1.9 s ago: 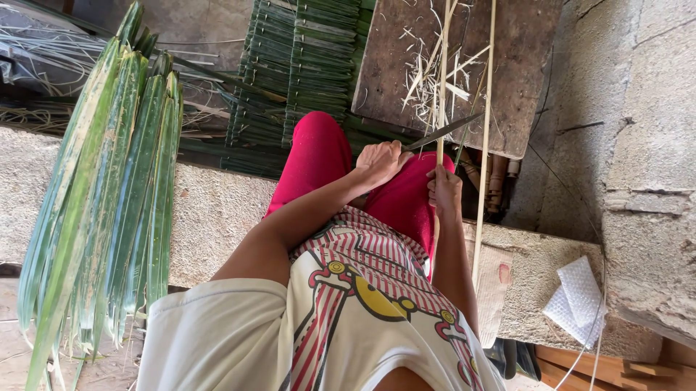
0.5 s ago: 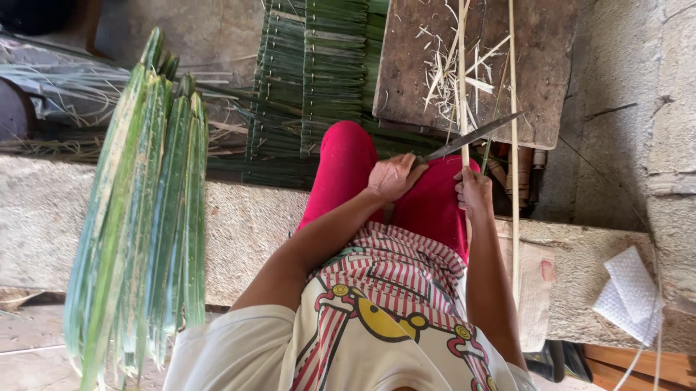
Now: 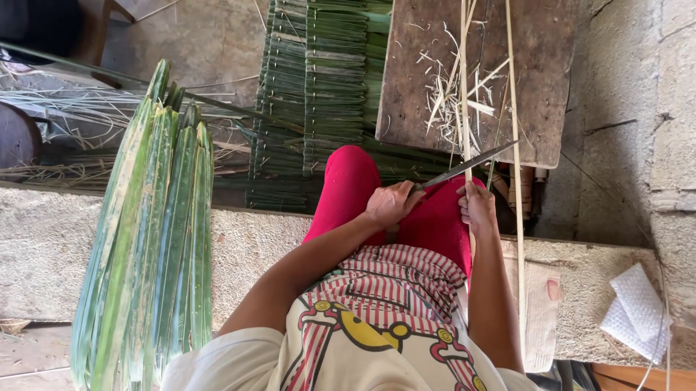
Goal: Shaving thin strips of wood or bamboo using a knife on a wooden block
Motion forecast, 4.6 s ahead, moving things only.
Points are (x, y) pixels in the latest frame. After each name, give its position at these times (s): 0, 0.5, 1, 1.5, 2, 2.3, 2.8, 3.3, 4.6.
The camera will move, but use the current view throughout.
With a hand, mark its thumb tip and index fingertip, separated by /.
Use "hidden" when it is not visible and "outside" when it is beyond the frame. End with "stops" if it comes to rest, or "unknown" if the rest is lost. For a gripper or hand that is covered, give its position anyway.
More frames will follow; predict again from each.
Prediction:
long dark-bladed knife: (454, 172) (454, 167) (461, 158) (462, 159) (459, 163) (455, 162) (449, 156) (445, 160) (457, 132)
left hand: (423, 193)/(413, 189) (426, 193)/(415, 185) (435, 180)/(422, 174) (435, 179)/(422, 175) (430, 183)/(416, 179) (428, 182)/(414, 179) (421, 179)/(405, 180) (420, 181)/(403, 182) (434, 155)/(417, 156)

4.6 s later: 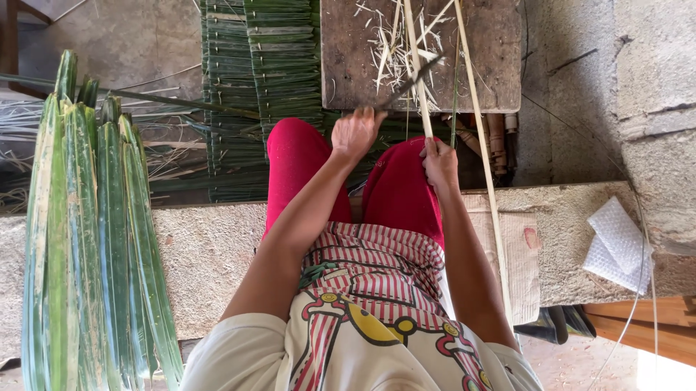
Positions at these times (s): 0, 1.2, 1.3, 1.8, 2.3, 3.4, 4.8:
long dark-bladed knife: (405, 87) (411, 98) (409, 90) (407, 60) (414, 103) (417, 100) (417, 97)
left hand: (385, 116)/(369, 120) (383, 125)/(366, 131) (387, 118)/(369, 124) (390, 86)/(373, 102) (390, 129)/(371, 135) (389, 123)/(371, 133) (392, 123)/(372, 132)

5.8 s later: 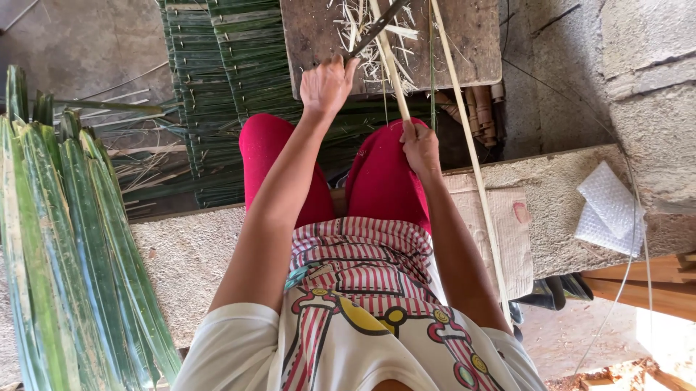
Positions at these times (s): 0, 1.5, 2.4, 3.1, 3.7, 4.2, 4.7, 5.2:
long dark-bladed knife: (375, 29) (392, 72) (395, 74) (367, 44) (421, 85) (421, 48) (392, 83) (390, 88)
pale bamboo strip: (395, 78) (401, 82) (401, 81) (396, 82) (400, 81) (411, 94) (401, 86) (399, 80)
left hand: (356, 60)/(341, 75) (368, 106)/(351, 114) (370, 106)/(353, 117) (354, 82)/(338, 94) (407, 119)/(394, 139) (414, 96)/(405, 108) (391, 97)/(376, 123) (365, 119)/(351, 123)
right hand: (407, 120)/(402, 141) (412, 124)/(404, 141) (411, 123)/(403, 140) (408, 124)/(401, 142) (412, 124)/(404, 143) (414, 133)/(409, 146) (419, 134)/(410, 143) (412, 123)/(406, 139)

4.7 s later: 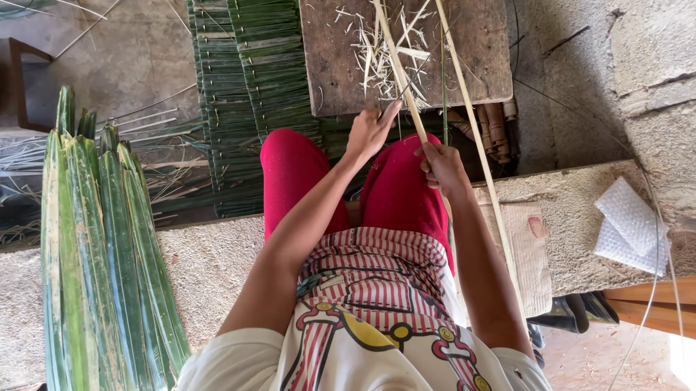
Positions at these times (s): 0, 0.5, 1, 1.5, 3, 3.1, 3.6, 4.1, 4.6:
long dark-bladed knife: (400, 95) (399, 99) (401, 95) (399, 92) (396, 76) (396, 77) (397, 78) (404, 85) (389, 48)
left hand: (399, 107)/(385, 132) (375, 127)/(361, 132) (375, 126)/(359, 131) (373, 122)/(359, 130) (374, 103)/(356, 115) (375, 101)/(358, 111) (378, 99)/(361, 114) (377, 108)/(359, 119) (370, 69)/(353, 87)
right hand: (426, 142)/(418, 152) (420, 132)/(414, 148) stops

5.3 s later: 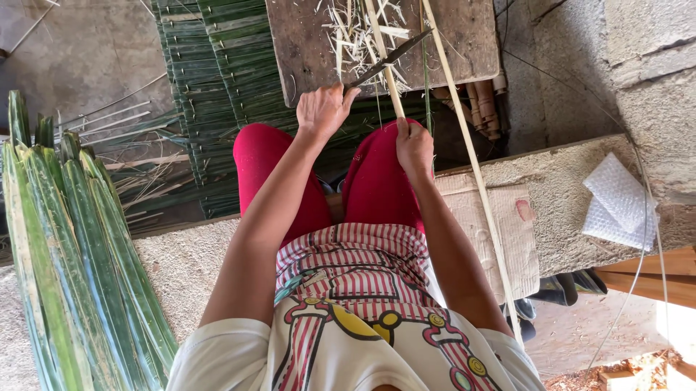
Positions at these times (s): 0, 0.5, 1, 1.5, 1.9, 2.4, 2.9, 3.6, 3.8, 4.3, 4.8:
long dark-bladed knife: (383, 63) (372, 22) (382, 68) (385, 52) (374, 28) (378, 52) (377, 28) (355, 20) (321, 44) (375, 27) (347, 49)
left hand: (358, 90)/(338, 102) (354, 47)/(337, 70) (357, 90)/(336, 99) (362, 71)/(339, 85) (352, 50)/(336, 67) (355, 72)/(331, 87) (355, 50)/(337, 70) (334, 45)/(324, 71) (321, 65)/(312, 80) (344, 49)/(342, 70) (302, 61)/(305, 85)

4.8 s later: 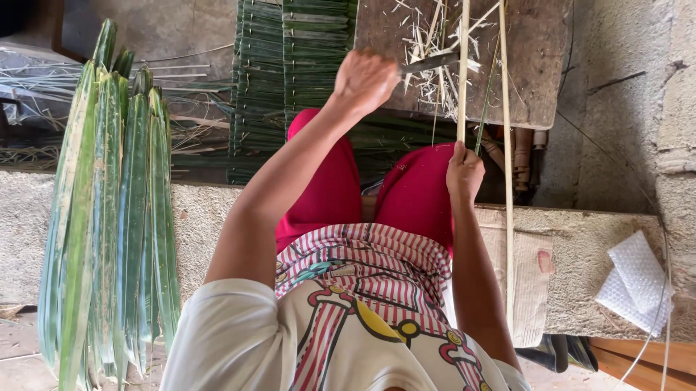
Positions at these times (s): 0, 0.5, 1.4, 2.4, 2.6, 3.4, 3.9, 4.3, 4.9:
long dark-bladed knife: (426, 63) (429, 98) (434, 78) (420, 74) (425, 67) (446, 107) (435, 115) (432, 109) (446, 98)
left hand: (381, 63)/(378, 85) (394, 118)/(378, 121) (403, 93)/(383, 95) (389, 107)/(375, 110) (396, 82)/(384, 88) (404, 128)/(390, 133) (399, 137)/(388, 132) (398, 132)/(387, 128) (409, 120)/(396, 113)

